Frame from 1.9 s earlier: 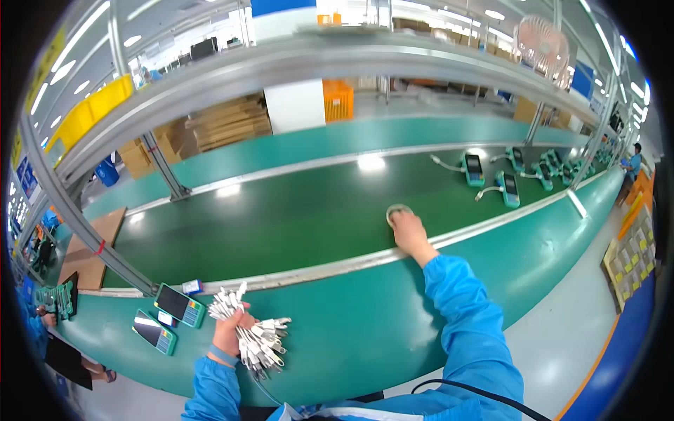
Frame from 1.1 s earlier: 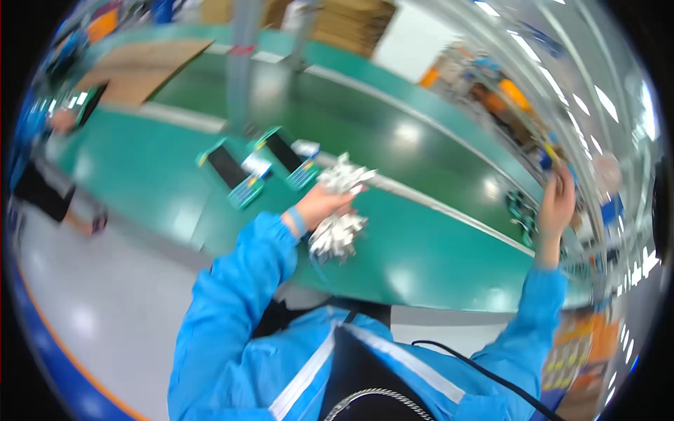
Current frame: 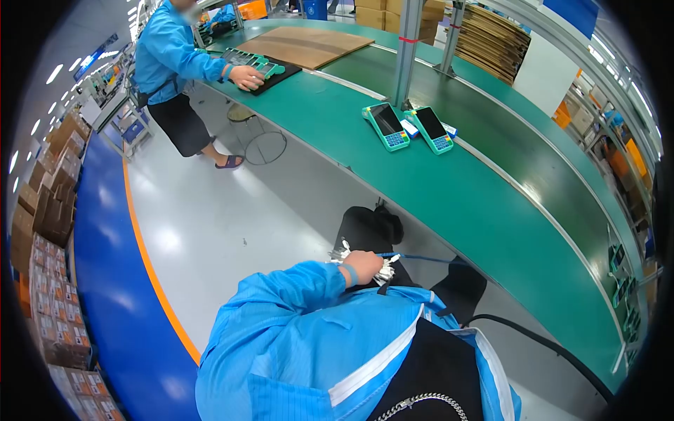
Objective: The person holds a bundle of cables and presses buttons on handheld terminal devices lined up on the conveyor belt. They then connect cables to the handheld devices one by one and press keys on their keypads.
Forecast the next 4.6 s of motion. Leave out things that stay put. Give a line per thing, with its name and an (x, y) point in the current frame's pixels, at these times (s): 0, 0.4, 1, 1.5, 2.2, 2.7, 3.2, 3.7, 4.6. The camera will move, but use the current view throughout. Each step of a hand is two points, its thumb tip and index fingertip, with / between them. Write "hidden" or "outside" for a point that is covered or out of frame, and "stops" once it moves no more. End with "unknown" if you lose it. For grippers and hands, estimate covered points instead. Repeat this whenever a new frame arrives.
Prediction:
bundle of white cables: (365, 265) (378, 280) (498, 233) (509, 177) (509, 190) stops
black foam mat: (263, 74) (263, 74) (263, 74) (263, 74) (263, 74) (263, 74) (263, 74) (263, 74) (288, 55)
left hand: (369, 271)/(372, 268) (378, 294)/(378, 289) (497, 239)/(505, 228) (319, 92)/(313, 81) (278, 102)/(279, 99) (282, 106)/(288, 92) (276, 94)/(279, 83) (268, 85)/(268, 80) (262, 77)/(260, 76)
right hand: (458, 318)/(460, 321) (454, 318)/(455, 319) (454, 228)/(459, 206) (517, 165)/(513, 162) (516, 180)/(512, 178) (514, 178)/(511, 178) stops

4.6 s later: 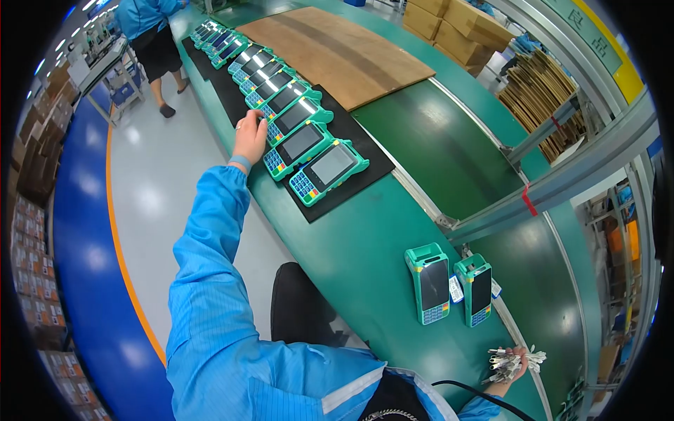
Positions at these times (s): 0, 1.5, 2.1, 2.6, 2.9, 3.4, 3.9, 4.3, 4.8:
black foam mat: (319, 160) (382, 185) (373, 205) (373, 201) (354, 196) (401, 173) (455, 179) (471, 193) (471, 193)
green handheld terminal: (327, 171) (437, 200) (427, 202) (439, 190) (422, 177) (463, 173) (498, 228) (518, 245) (518, 245)
green handheld terminal: (297, 147) (397, 188) (386, 203) (400, 194) (383, 186) (434, 168) (481, 194) (500, 215) (500, 215)
green handheld terminal: (294, 117) (384, 164) (372, 188) (389, 186) (369, 181) (443, 167) (486, 170) (531, 288) (531, 288)
green handheld terminal: (283, 100) (344, 142) (318, 176) (324, 171) (303, 170) (365, 136) (452, 139) (473, 159) (473, 159)
left hand: (264, 122)/(262, 116) (313, 180)/(311, 180) (281, 221)/(287, 221) (300, 191)/(301, 188) (277, 197)/(276, 189) (341, 153)/(335, 139) (427, 138)/(433, 128) (295, 118)/(283, 97) (241, 114)/(239, 113)

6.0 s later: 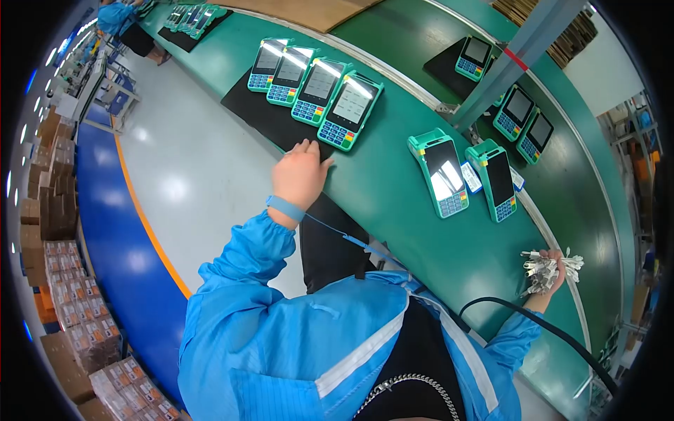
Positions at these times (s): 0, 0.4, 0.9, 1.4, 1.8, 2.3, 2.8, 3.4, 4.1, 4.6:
black foam mat: (279, 114) (279, 117) (279, 117) (279, 117) (279, 117) (279, 117) (279, 117) (301, 123) (370, 124) (355, 120)
green handheld terminal: (350, 111) (352, 112) (352, 112) (352, 112) (352, 112) (352, 112) (352, 112) (362, 108) (417, 67) (404, 59)
green handheld terminal: (319, 91) (319, 91) (319, 91) (319, 91) (319, 91) (319, 91) (319, 91) (323, 94) (379, 81) (362, 76)
green handheld terminal: (291, 75) (291, 74) (291, 74) (291, 74) (291, 74) (291, 74) (291, 74) (289, 84) (344, 94) (328, 91)
green handheld terminal: (268, 64) (267, 63) (267, 63) (267, 63) (267, 63) (267, 63) (267, 63) (261, 76) (304, 110) (292, 110)
left hand: (324, 162)/(315, 139) (337, 162)/(342, 136) (328, 148)/(327, 120) (301, 118)/(297, 97) (292, 111)/(289, 90) (273, 97)/(268, 80) (276, 115)/(287, 95) (242, 102)/(228, 98) (296, 155)/(296, 145) (285, 156)/(280, 149)

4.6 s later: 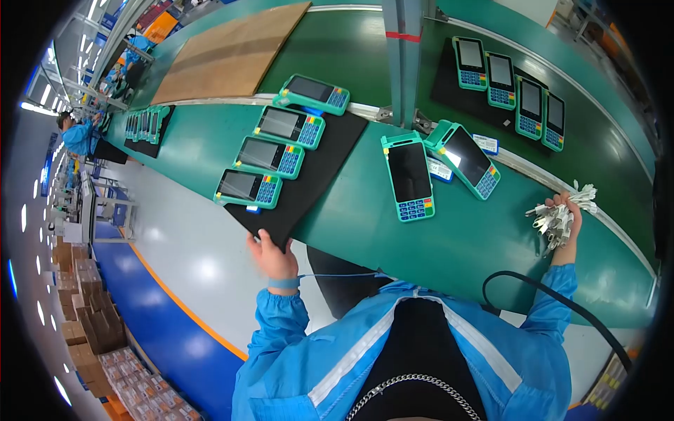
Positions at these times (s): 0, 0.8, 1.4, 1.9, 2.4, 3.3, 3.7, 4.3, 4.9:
bundle of white cables: (561, 215) (561, 215) (562, 210) (561, 207) (561, 218) (491, 181) (492, 181) (498, 183) (504, 183)
black foam mat: (493, 101) (493, 101) (493, 101) (493, 101) (493, 101) (493, 101) (512, 111) (540, 121) (540, 121)
black foam mat: (300, 174) (327, 91) (362, 72) (402, 79) stops
green handheld terminal: (554, 121) (554, 121) (554, 121) (554, 121) (554, 121) (577, 140) (542, 110) (554, 107) (535, 151)
green handheld terminal: (315, 94) (384, 48) (416, 44) (453, 64) stops
green handheld terminal: (291, 127) (356, 58) (390, 48) (423, 54) stops
green handheld terminal: (270, 157) (322, 65) (357, 45) (393, 47) stops
green handheld terminal: (247, 188) (288, 71) (322, 46) (354, 45) (388, 47) stops
green handheld terminal: (464, 159) (464, 159) (464, 159) (464, 159) (453, 145) (419, 155) stops
left hand: (259, 230)/(255, 224) (279, 105)/(267, 96) (311, 72)/(307, 66) (306, 58)/(297, 44) (499, 170)/(495, 151) (498, 157)/(501, 163) (494, 164)/(496, 163) (502, 157)/(507, 155) (518, 166)/(514, 165)
right hand: (569, 200)/(564, 200) (569, 201)/(565, 199) (567, 196)/(562, 197) (566, 197)/(562, 201) (557, 215)/(553, 216) (572, 141)/(577, 133) (530, 105)/(533, 99) (533, 126)/(555, 104) (520, 170)/(542, 143)

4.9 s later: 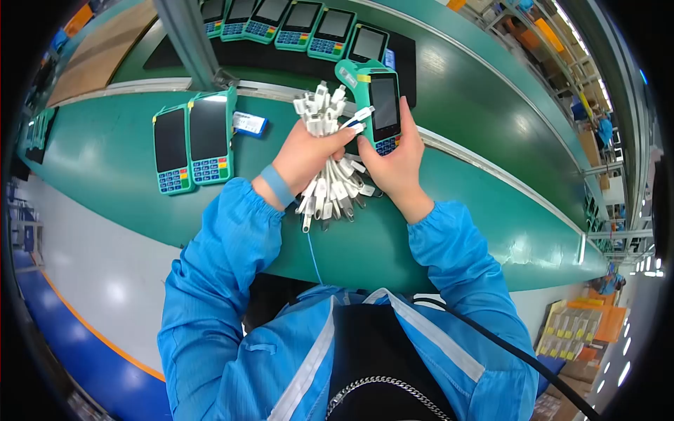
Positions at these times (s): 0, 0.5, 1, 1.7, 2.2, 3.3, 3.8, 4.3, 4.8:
bundle of white cables: (330, 158) (325, 160) (329, 162) (322, 135) (318, 142) (323, 150) (308, 138) (311, 138) (298, 145)
green handheld terminal: (379, 105) (380, 118) (375, 115) (500, 124) (500, 124) (500, 124) (500, 124) (513, 124) (510, 131)
green handheld terminal: (368, 47) (368, 47) (368, 47) (368, 47) (408, 82) (371, 107) (446, 67) (481, 82) (481, 82)
short white cable: hidden hidden hidden hidden hidden (343, 134) (396, 95) (458, 75) (458, 75)
left hand: (353, 131)/(349, 130) (353, 144)/(351, 137) (350, 140)/(347, 137) (329, 108)/(334, 111) (331, 115)/(337, 118) (344, 132)/(341, 131) (310, 98)/(320, 107) (312, 108)/(322, 116) (306, 107)/(314, 108)
right hand: (364, 140)/(403, 99) (367, 148)/(410, 107) (363, 151)/(404, 106) (409, 87)/(445, 69) (396, 109)/(432, 85) (364, 138)/(404, 95) (441, 88)/(464, 70) (497, 129)/(517, 125) (498, 153)/(511, 151)

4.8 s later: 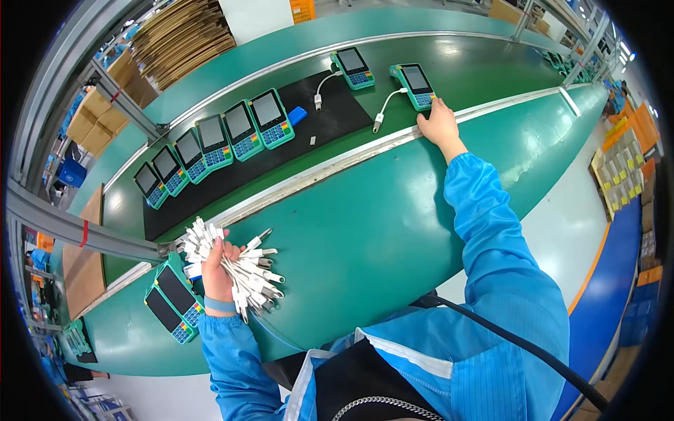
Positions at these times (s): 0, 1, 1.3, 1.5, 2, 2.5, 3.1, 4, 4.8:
bundle of white cables: (233, 267) (226, 261) (227, 261) (223, 267) (229, 271) (215, 268) (212, 267) (208, 277) (214, 261)
green handheld terminal: (353, 67) (353, 67) (353, 67) (353, 67) (353, 67) (353, 67) (365, 65) (320, 98) (320, 98)
green handheld terminal: (271, 118) (242, 123) (255, 110) (244, 149) (224, 216) (330, 105) stops
green handheld terminal: (242, 131) (242, 131) (242, 131) (242, 131) (242, 131) (242, 131) (242, 131) (229, 189) (180, 282)
short white cable: (386, 103) (403, 97) stops
short white cable: (321, 85) (321, 85) (321, 85) (321, 85) (321, 85) (321, 85) (347, 73) hidden hidden
left hand: (216, 238)/(225, 231) (219, 239)/(228, 238) (218, 242)/(226, 246) (215, 245)/(217, 250) (220, 249)/(222, 248) (196, 247)/(202, 250) (196, 250)/(199, 236) (202, 263)/(209, 255) (200, 246)/(200, 237)
right hand: (423, 116)/(435, 100) (237, 153)/(243, 109) (257, 130)/(272, 95) (247, 179)/(252, 137) (236, 245)/(223, 205) (337, 101)/(353, 84) (369, 80)/(383, 69) (235, 222)/(228, 180) (216, 148)/(238, 121)

